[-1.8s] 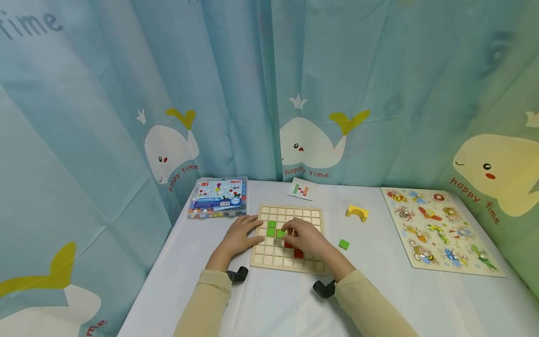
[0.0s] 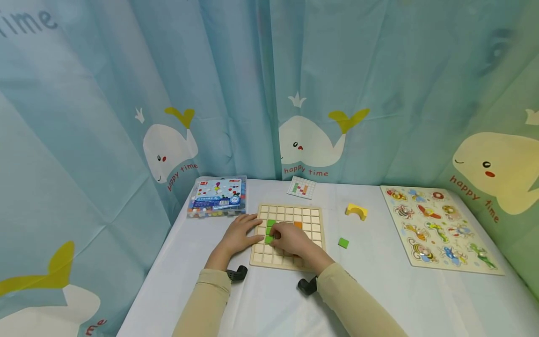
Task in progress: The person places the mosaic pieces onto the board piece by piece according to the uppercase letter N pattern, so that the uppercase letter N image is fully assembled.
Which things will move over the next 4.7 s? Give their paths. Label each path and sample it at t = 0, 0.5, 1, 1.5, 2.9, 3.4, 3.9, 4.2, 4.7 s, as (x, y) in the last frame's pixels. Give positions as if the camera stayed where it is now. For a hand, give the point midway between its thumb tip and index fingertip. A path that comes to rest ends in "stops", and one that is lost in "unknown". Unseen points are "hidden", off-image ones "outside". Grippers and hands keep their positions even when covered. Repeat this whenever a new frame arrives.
right hand: (280, 241) (281, 238) (299, 230) (327, 228) (355, 241) (354, 242) (355, 243) (354, 241) (346, 237)

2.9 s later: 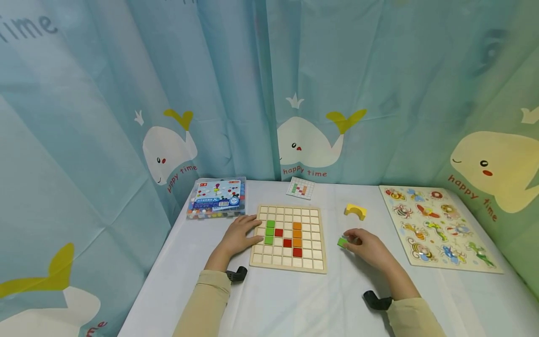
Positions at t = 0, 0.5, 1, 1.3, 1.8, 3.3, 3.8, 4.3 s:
green square mosaic tile: (342, 242) (342, 242) (343, 242) (341, 241) (334, 236) (272, 245) (269, 249) (268, 249)
right hand: (354, 240) (353, 242) (354, 243) (353, 241) (345, 237) (283, 247) (279, 250) (277, 250)

